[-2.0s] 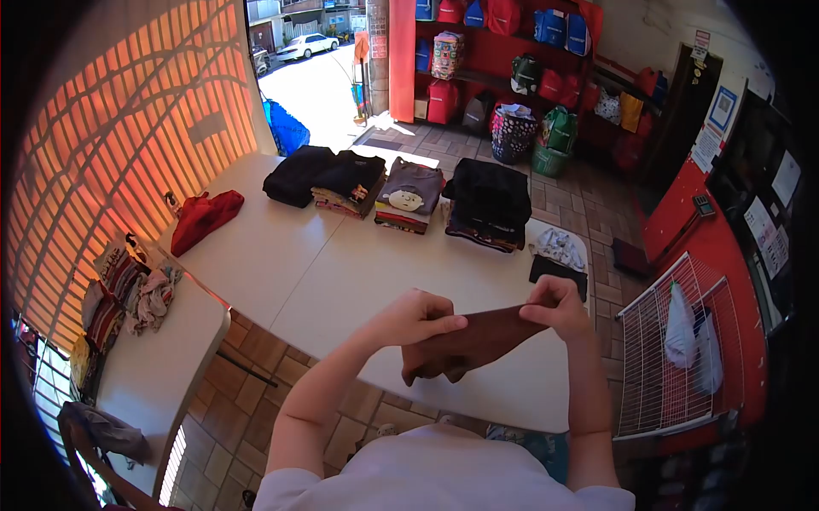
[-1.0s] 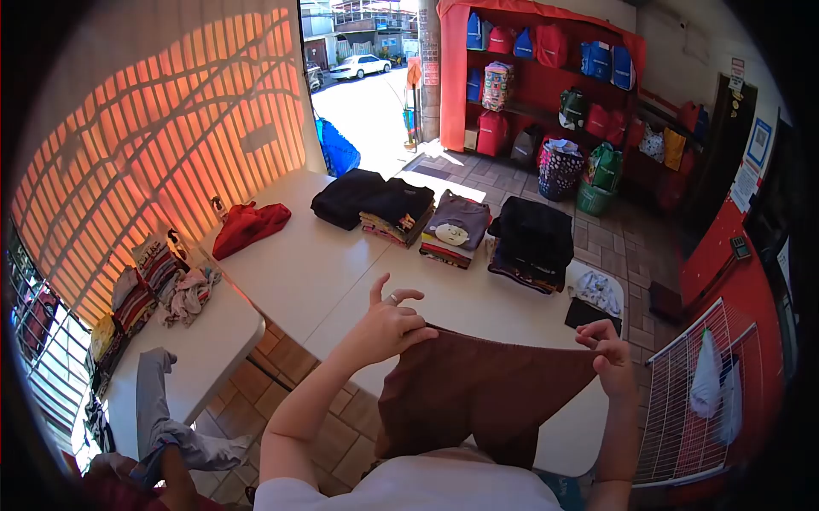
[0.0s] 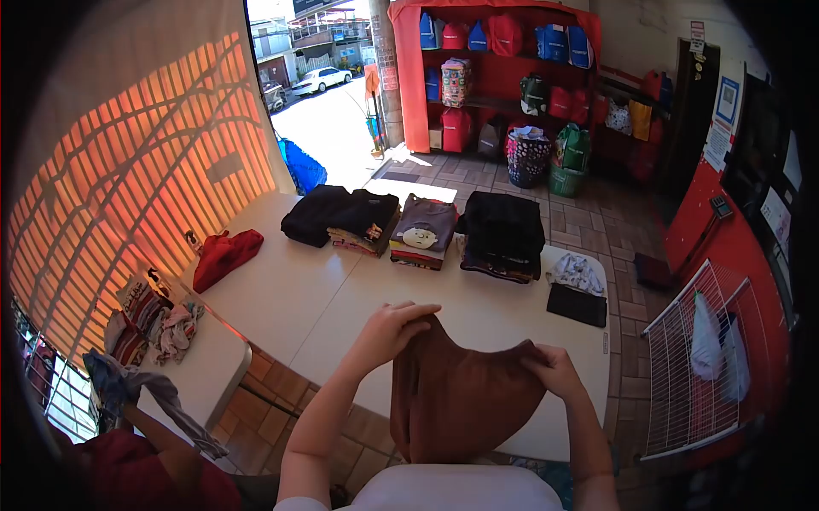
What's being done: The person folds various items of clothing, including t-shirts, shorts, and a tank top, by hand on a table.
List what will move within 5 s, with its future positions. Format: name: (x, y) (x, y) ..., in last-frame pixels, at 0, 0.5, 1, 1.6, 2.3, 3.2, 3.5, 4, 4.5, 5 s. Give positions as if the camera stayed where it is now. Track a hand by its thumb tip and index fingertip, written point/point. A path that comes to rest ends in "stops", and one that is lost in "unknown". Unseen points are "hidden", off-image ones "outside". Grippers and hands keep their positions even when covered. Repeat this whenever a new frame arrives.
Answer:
brown shorts: (461, 396) (493, 335) (465, 356) (477, 373) (509, 362) (514, 346) (514, 362) (534, 301) (469, 401) (464, 406)
left hand: (428, 324)/(437, 309) (409, 317)/(414, 312) (423, 405)/(409, 397) (427, 399)/(411, 406) (457, 369)/(444, 360) (459, 346)/(456, 337) (451, 379)/(435, 367) (444, 322)/(451, 315) (440, 390)/(442, 380) (405, 391)/(394, 382)
right hand: (527, 361)/(525, 356) (479, 407)/(475, 395) (532, 375)/(542, 367) (509, 372)/(522, 369) (558, 342)/(564, 337) (562, 337)/(570, 333) (566, 371)/(581, 359) (571, 333)/(574, 326) (469, 396)/(480, 378) (516, 374)/(525, 369)

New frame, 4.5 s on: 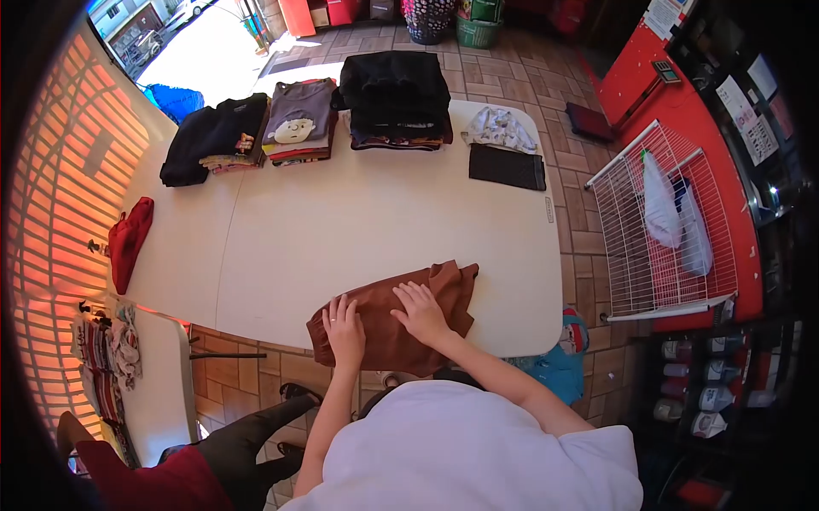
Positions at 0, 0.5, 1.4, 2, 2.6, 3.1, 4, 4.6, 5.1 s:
brown shorts: (394, 319) (396, 320) (408, 228) (373, 280) (360, 317) (324, 284) (398, 280) (398, 290) (393, 290)
left hand: (357, 315)/(354, 302) (326, 319)/(312, 311) (359, 180)/(339, 171) (318, 339)/(313, 337) (321, 377)/(318, 378) (227, 369)/(223, 366) (274, 309)/(277, 303) (330, 345)/(333, 334) (332, 316)/(307, 306)
right hand: (393, 314)/(399, 288) (446, 266)/(455, 257) (501, 246)/(511, 246) (505, 321)/(510, 316) (320, 261)/(319, 257) (416, 199)/(421, 189) (489, 245)/(471, 241) (450, 305)/(438, 298) (446, 232)/(466, 214)

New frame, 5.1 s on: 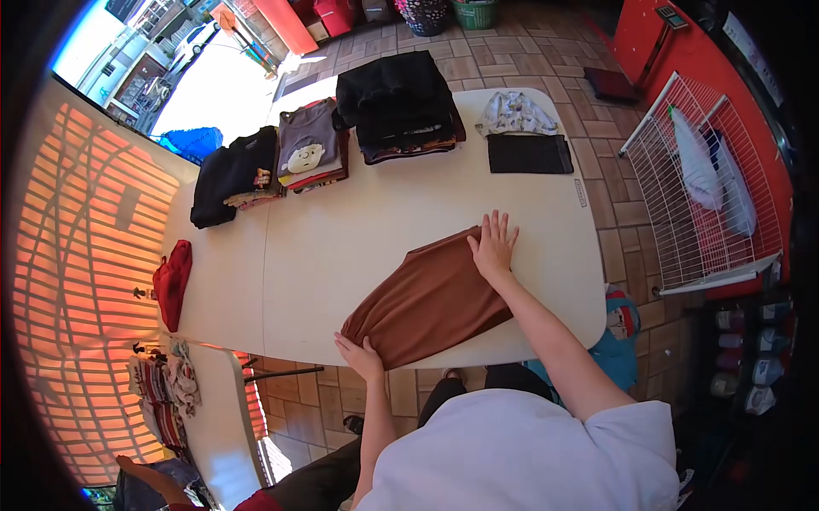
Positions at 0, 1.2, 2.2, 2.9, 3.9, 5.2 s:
brown shorts: (429, 300) (410, 326) (390, 250) (395, 91) stops
left hand: (369, 335)/(343, 328) (378, 350)/(359, 339) (351, 253)/(343, 234) (354, 59)/(333, 40) (401, 295)/(391, 280) (476, 331)/(474, 312)
right hand: (471, 237)/(489, 215) (430, 324)/(439, 296) (415, 248)/(411, 226) (389, 39)/(407, 9) (492, 319)/(498, 307) (604, 362)/(608, 360)

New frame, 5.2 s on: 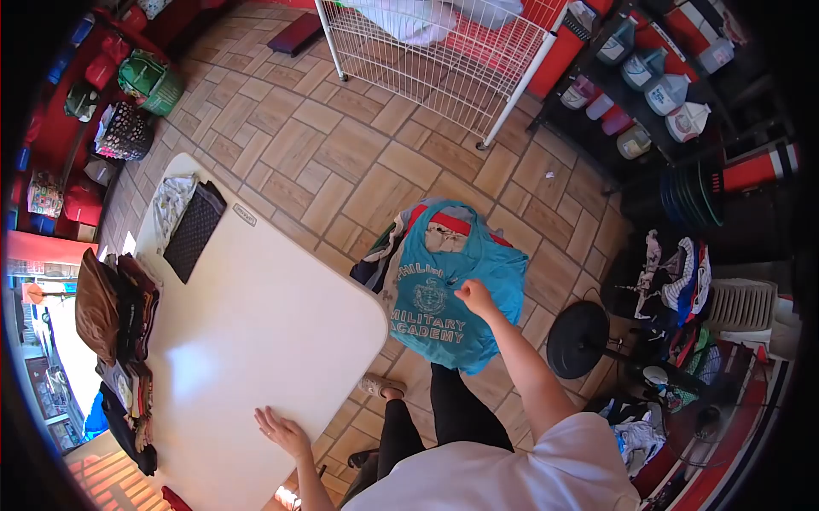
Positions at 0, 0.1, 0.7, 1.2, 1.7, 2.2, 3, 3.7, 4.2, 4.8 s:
teal printed tank top: (450, 294) (452, 296) (450, 313) (328, 502) (212, 435) (207, 445) hidden hidden hidden hidden
left hand: (282, 420)/(265, 408) (280, 416)/(264, 406) (285, 418)/(268, 409) (329, 459)/(330, 450) (253, 488)/(241, 482) (236, 477)/(224, 479) unknown
right hand: (454, 297)/(457, 290) (477, 300)/(479, 289) (488, 305)/(491, 310) outside (249, 471)/(237, 457) (239, 451)/(231, 443) unknown

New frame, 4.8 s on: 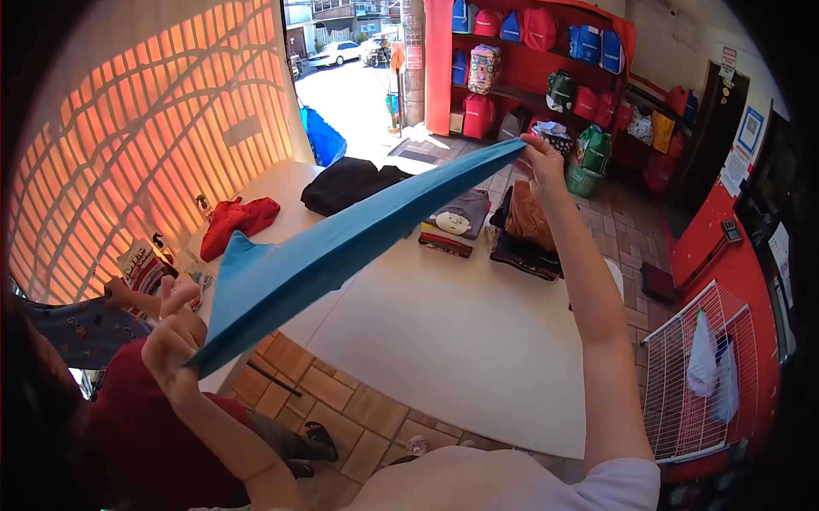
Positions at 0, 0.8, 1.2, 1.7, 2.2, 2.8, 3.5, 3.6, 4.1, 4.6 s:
teal printed tank top: (339, 249) (471, 373) (477, 373) (459, 373) (459, 371) (511, 255) (497, 357) (500, 355) (502, 354) (509, 354)
left hand: (196, 353)/(193, 355) (489, 413)/(492, 403) (376, 368)/(369, 356) (404, 359)/(391, 340) (389, 343)/(373, 342) (386, 217)/(377, 217) (358, 351)/(350, 337) (363, 358)/(363, 336) (465, 344)/(459, 326) (476, 302)/(483, 288)
right hand: (522, 142)/(521, 136) (562, 321)/(566, 311) (524, 376)/(535, 364) (541, 375)/(552, 369) (559, 380)/(567, 385) (632, 294)/(632, 295) (564, 417)/(573, 413) (563, 413)/(573, 408) (557, 377)/(578, 375) (579, 340)/(582, 328)

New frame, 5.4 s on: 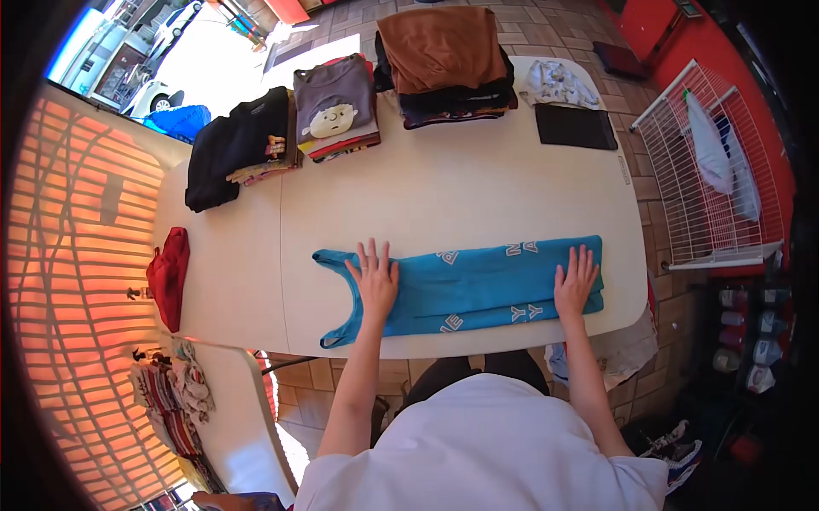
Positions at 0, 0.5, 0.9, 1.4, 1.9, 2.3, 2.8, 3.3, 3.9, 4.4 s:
teal printed tank top: (467, 289) (461, 286) (436, 294) (417, 296) (436, 286) (385, 284) (388, 277) (480, 243) (435, 295) (429, 298)
left hand: (393, 264)/(384, 244) (486, 300)/(472, 269) (426, 288)/(441, 272) (433, 301)/(420, 275) (475, 344)/(463, 304) (430, 318)/(419, 307) (402, 293)/(390, 277) (378, 260)/(416, 239) (412, 300)/(397, 281) (415, 302)/(391, 284)
right hand: (561, 267)/(575, 248) (593, 275)/(602, 275) (518, 272)/(537, 253) (491, 290)/(502, 270) (519, 306)/(522, 298) (356, 283)/(369, 260) (408, 288)/(422, 267) (441, 285)/(440, 240) (435, 234)/(440, 228) (457, 257)/(464, 251)

